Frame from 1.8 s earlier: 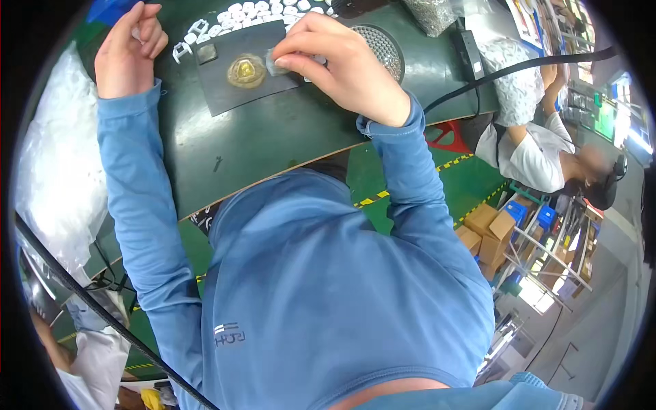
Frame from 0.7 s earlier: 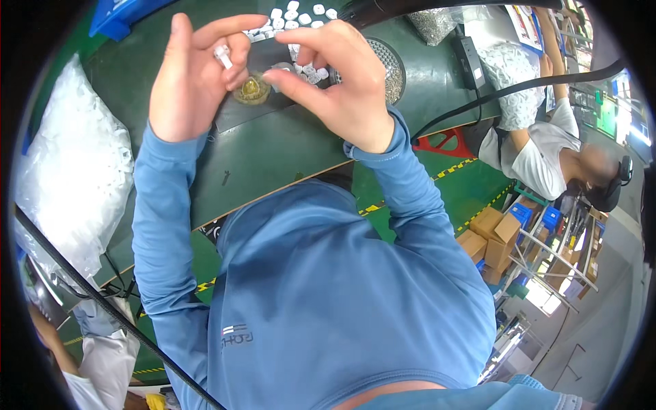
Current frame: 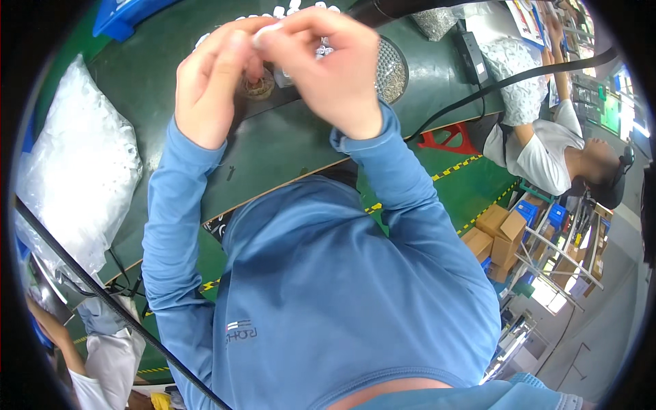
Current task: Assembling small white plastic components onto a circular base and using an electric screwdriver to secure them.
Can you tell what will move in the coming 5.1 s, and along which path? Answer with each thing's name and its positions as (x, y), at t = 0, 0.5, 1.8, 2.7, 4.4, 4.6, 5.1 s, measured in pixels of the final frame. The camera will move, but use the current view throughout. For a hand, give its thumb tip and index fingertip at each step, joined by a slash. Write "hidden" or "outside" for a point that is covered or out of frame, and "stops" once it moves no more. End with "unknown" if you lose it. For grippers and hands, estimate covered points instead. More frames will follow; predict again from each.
black electric screwdriver: (387, 9) (387, 9) (387, 9) hidden (462, 55) (471, 80) (457, 70)
white square plastic cap: (287, 70) (287, 70) (287, 70) (286, 72) (271, 67) (270, 65) (266, 64)
white plastic clip: (265, 34) hidden (240, 17) (292, 69) (270, 61) (269, 60) (264, 60)
left hand: (218, 28)/(267, 21) (268, 61)/(281, 76) (241, 41)/(255, 37) (237, 47)/(241, 40) (275, 74)/(267, 55) (273, 74)/(267, 53) (265, 75)/(261, 54)
right hand: (264, 40)/(270, 43) (271, 61)/(275, 50) (243, 11)/(250, 0) (288, 89)/(293, 63) (551, 120)/outside (551, 141)/(500, 26) (542, 144)/(478, 22)

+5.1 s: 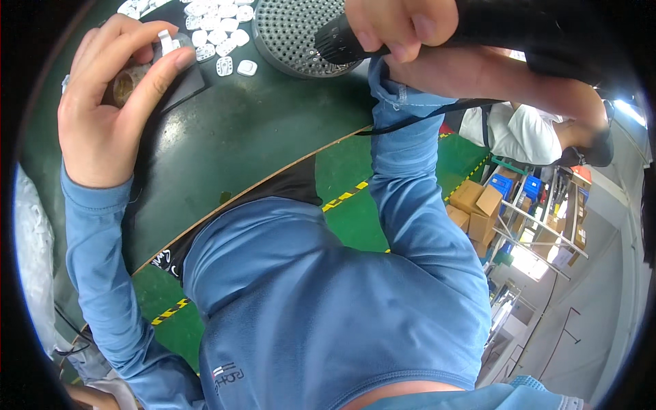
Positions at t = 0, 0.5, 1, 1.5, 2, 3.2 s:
black electric screwdriver: (482, 25) (508, 11) outside (185, 6) outside (503, 8)
white square plastic cap: (170, 47) (180, 47) (190, 44) (194, 44) (175, 51) (176, 50)
white plastic clip: (167, 42) (177, 42) (188, 39) (193, 39) (173, 45) (174, 44)
left hand: (170, 63)/(162, 33) (179, 61)/(170, 29) (191, 57)/(174, 27) (193, 56)/(179, 25) (180, 64)/(168, 32) (180, 63)/(167, 33)

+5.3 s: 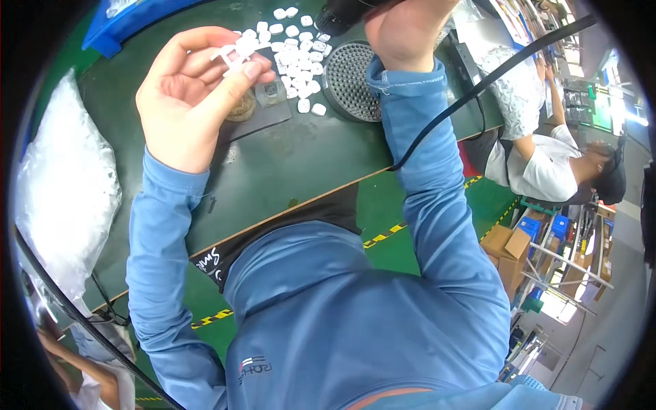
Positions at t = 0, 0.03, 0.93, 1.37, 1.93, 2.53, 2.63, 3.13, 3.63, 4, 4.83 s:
black electric screwdriver: (345, 12) (345, 13) outside stops
left hand: (255, 67)/(246, 37) (251, 63)/(245, 35) outside unknown
right hand: outside outside outside (507, 40)/(505, 35) unknown

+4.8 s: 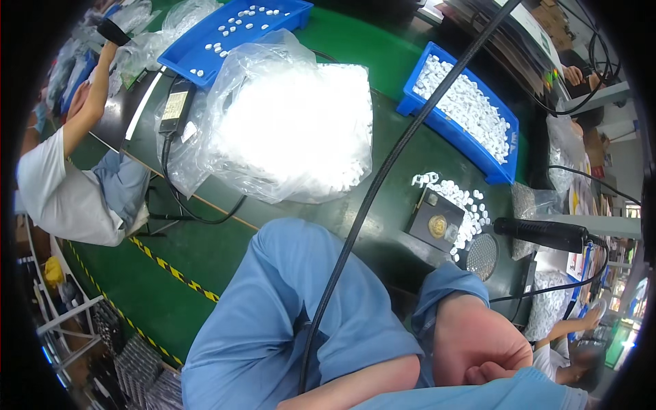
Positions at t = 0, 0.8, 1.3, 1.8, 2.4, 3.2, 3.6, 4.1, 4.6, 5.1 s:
white square plastic cap: hidden hidden hidden hidden (456, 241) (448, 232) (448, 230) (448, 231) (444, 230) (452, 233)
white plastic clip: hidden hidden hidden hidden hidden hidden hidden hidden (423, 171) (446, 201)
right hand: outside/(464, 386) outside (491, 256)/(490, 255) (480, 209)/(486, 198) (454, 245)/(459, 239) (450, 226)/(451, 224) (451, 224)/(452, 221) (457, 228)/(461, 227) (444, 233)/(449, 232) (449, 241)/(464, 224)

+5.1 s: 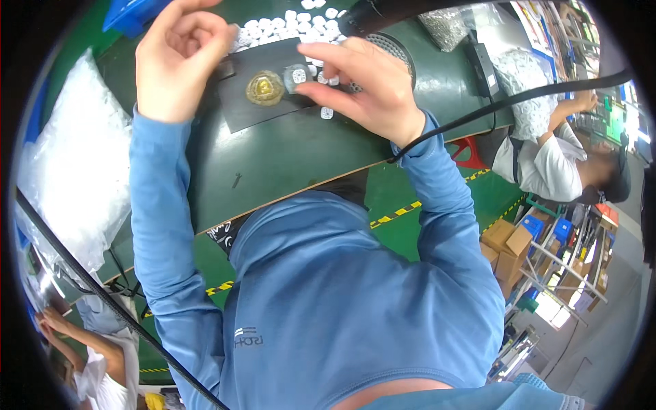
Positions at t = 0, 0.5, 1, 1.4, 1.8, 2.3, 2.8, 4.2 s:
black electric screwdriver: (395, 10) (395, 10) (395, 10) (395, 10) (395, 10) (395, 10) (439, 46) (445, 64)
white plastic clip: (262, 47) (327, 61) (309, 72) (295, 72) (296, 73) (299, 73) (290, 75) (291, 73)
left hand: (227, 34)/(222, 4) (232, 34)/(233, 9) (216, 29)/(219, 15) (220, 31)/(223, 16) (225, 32)/(228, 18) (305, 94)/(302, 59) (288, 88)/(288, 65) (289, 86)/(292, 61)
right hand: (305, 90)/(299, 54) (320, 80)/(319, 46) (309, 91)/(300, 65) (293, 95)/(290, 70) (294, 92)/(288, 66) (438, 42)/(462, 21) (550, 20)/outside (579, 150)/(535, 22)

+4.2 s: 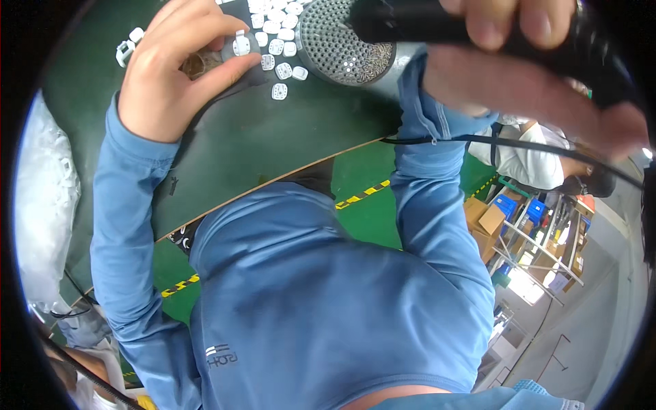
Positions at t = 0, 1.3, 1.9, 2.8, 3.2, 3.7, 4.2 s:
black electric screwdriver: (492, 25) (291, 10) outside (431, 22) (433, 24) (489, 26) outside
white square plastic cap: (241, 46) (244, 48) (236, 48) (237, 48) (239, 45) (238, 46) (258, 40)
white plastic clip: (241, 42) (245, 44) (236, 42) (236, 43) (238, 39) (238, 40) (257, 36)
left hand: (239, 58)/(242, 27) (245, 60)/(234, 34) (238, 58)/(235, 29) (237, 62)/(234, 31) (239, 57)/(236, 28) (239, 58)/(239, 28) (258, 50)/(235, 33)

